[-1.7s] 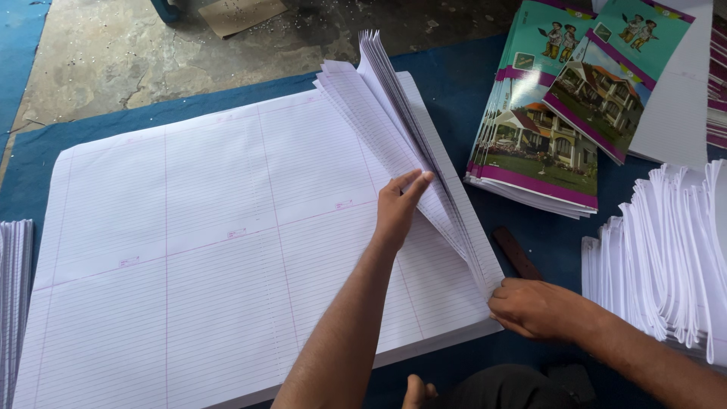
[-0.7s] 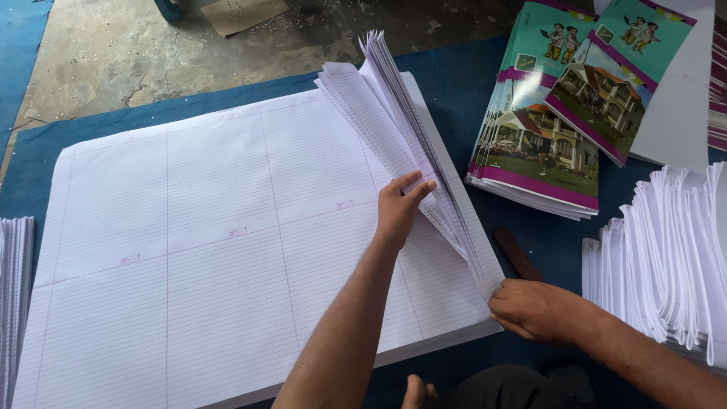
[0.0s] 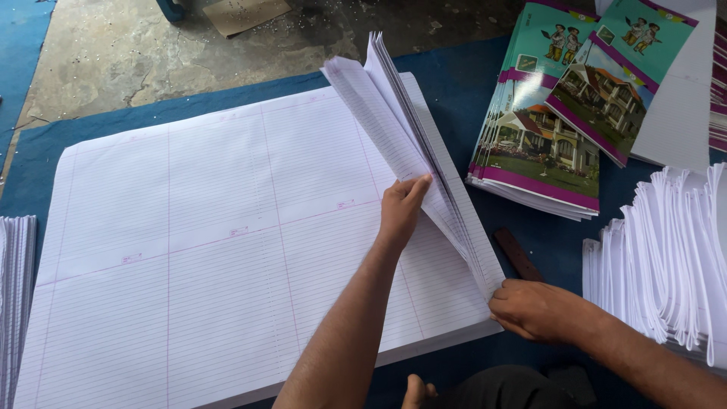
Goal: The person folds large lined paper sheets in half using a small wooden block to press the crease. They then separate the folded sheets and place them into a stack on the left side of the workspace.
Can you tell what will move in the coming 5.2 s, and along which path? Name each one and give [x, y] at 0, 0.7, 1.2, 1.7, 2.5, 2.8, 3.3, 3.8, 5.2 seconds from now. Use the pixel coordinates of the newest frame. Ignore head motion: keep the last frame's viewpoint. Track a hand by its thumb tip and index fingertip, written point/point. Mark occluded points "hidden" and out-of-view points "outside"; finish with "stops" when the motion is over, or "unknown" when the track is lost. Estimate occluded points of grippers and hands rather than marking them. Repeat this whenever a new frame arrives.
bunch of large lined paper sheets: [409, 176] [411, 175] [408, 186] [392, 202] [283, 233] [285, 231] [287, 234] [284, 237] [290, 230]
left hand: [429, 181]/[431, 182] [429, 184]/[428, 194] [417, 183]/[418, 194] [409, 174]/[393, 163] [440, 260]/[456, 255] [436, 343]/[462, 362] [303, 361]/[325, 351] [136, 404]/[158, 393] [45, 346]/[38, 344]
right hand: [493, 320]/[508, 321] [494, 316]/[510, 318] [449, 243]/[483, 241] [437, 229]/[456, 204] [481, 233]/[482, 215] [488, 231]/[490, 216] [489, 240]/[493, 223] [485, 242]/[489, 226] [474, 215]/[481, 198]

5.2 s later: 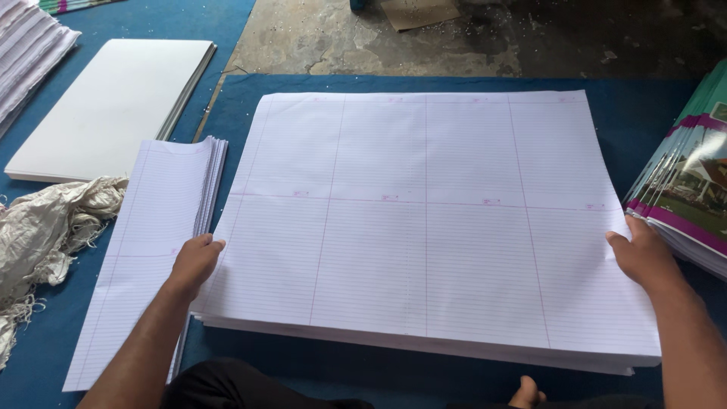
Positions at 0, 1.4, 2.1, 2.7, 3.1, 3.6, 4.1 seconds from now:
bunch of large lined paper sheets: [426, 202] [427, 194] [417, 111] [428, 58] [419, 60] [420, 109] [430, 188]
left hand: [223, 240]/[212, 238] [262, 151]/[265, 168] [202, 81]/[219, 109] [202, 117]/[207, 116] [177, 102]/[194, 106] [161, 75]/[172, 84] [224, 118]/[225, 126]
right hand: [610, 235]/[619, 222] [589, 154]/[610, 168] [647, 67]/[643, 73] [653, 75]/[657, 77] [665, 60]/[664, 95] [698, 33]/[706, 48] [644, 93]/[659, 112]

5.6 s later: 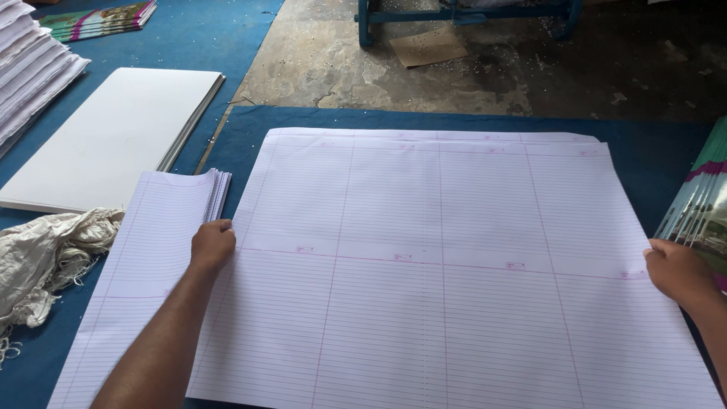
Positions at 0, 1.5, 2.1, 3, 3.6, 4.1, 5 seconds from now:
bunch of large lined paper sheets: [443, 264] [505, 258] [474, 259] [452, 256] [446, 260] [429, 255] [424, 261]
left hand: [231, 230]/[229, 223] [294, 258]/[291, 261] [305, 261]/[304, 263] [345, 253]/[339, 261] [350, 262]/[342, 261] [325, 249]/[325, 253] [318, 257]/[317, 259]
right hand: [646, 249]/[654, 238] [677, 235]/[680, 241] [496, 246]/[504, 254] [364, 260]/[370, 268] [352, 270]/[360, 273] [497, 245]/[525, 226] [492, 274]/[519, 266]

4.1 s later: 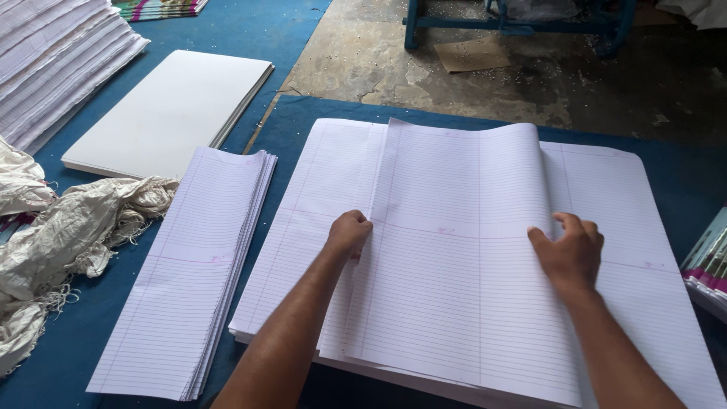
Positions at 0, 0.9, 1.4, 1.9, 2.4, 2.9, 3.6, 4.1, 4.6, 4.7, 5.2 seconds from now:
bunch of large lined paper sheets: [466, 239] [461, 244] [452, 245] [450, 245] [451, 244] [448, 244] [446, 243] [446, 243] [450, 244] stops
left hand: [369, 224]/[367, 228] [362, 231]/[359, 233] [352, 232]/[350, 233] [353, 232]/[348, 233] [352, 235]/[332, 217] [350, 232]/[333, 216] [349, 234]/[333, 217] [346, 232]/[337, 220] [351, 236]/[356, 236] [370, 239]/[359, 241] [392, 256]/[398, 225]
right hand: [531, 235]/[559, 220] [526, 259]/[550, 258] [516, 266]/[549, 258] [516, 267]/[553, 257] [522, 259]/[556, 245] [525, 249]/[548, 224] [522, 251]/[546, 226] [514, 257]/[544, 229] [514, 256]/[545, 227] [515, 253]/[548, 225] [632, 272]/[650, 260]

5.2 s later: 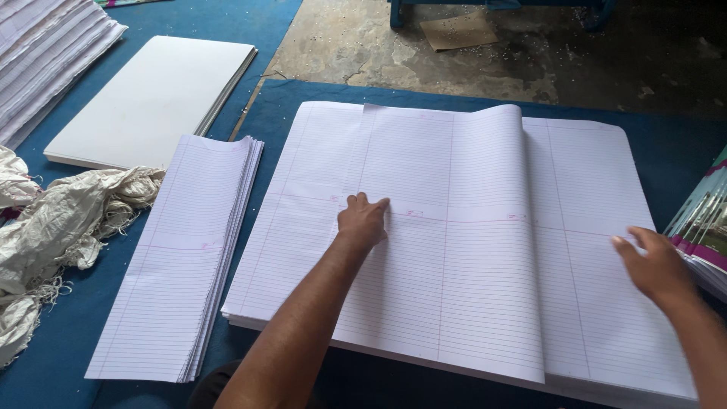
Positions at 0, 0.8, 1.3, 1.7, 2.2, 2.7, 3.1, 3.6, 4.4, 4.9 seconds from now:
small dark wooden block: hidden [708, 355] [708, 355] [720, 332] [650, 268] [529, 273] [544, 262] [539, 197] [535, 131] [530, 137]
left hand: [381, 235]/[386, 204] [375, 230]/[398, 208] [375, 232]/[397, 208] [375, 231]/[397, 208] [382, 235]/[397, 206] [410, 260]/[394, 206] [411, 260]/[395, 208] [412, 256]/[395, 209] stops
right hand: [615, 240]/[634, 229] [679, 366]/[683, 367] [686, 359]/[691, 372] [688, 319]/[710, 325] [638, 271]/[646, 262] [532, 285]/[510, 251] [545, 272]/[525, 242] [540, 203]/[529, 181] [531, 137]/[538, 114] [528, 143]/[530, 121]

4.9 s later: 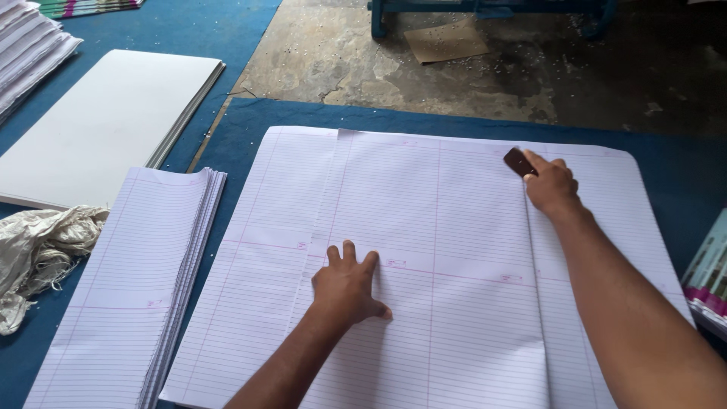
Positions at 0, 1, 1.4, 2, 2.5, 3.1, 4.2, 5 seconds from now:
bunch of large lined paper sheets: [429, 273] [425, 280] [421, 284] [422, 285] [429, 284] [425, 275] [431, 283] [398, 276]
small dark wooden block: [528, 170] [541, 316] [543, 400] outside [629, 380] [654, 362] [665, 388] [665, 388]
left hand: [390, 323]/[373, 255] [387, 325]/[381, 271] [382, 328]/[377, 275] [381, 332]/[376, 277] [388, 328]/[372, 281] [303, 295]/[295, 280] [330, 290]/[334, 285] [344, 288]/[335, 285]
right hand: [527, 177]/[528, 151] [539, 320]/[517, 288] [539, 400]/[505, 368] outside [619, 371]/[609, 329] [588, 339]/[603, 315] [476, 327]/[511, 294] [412, 310]/[439, 260]

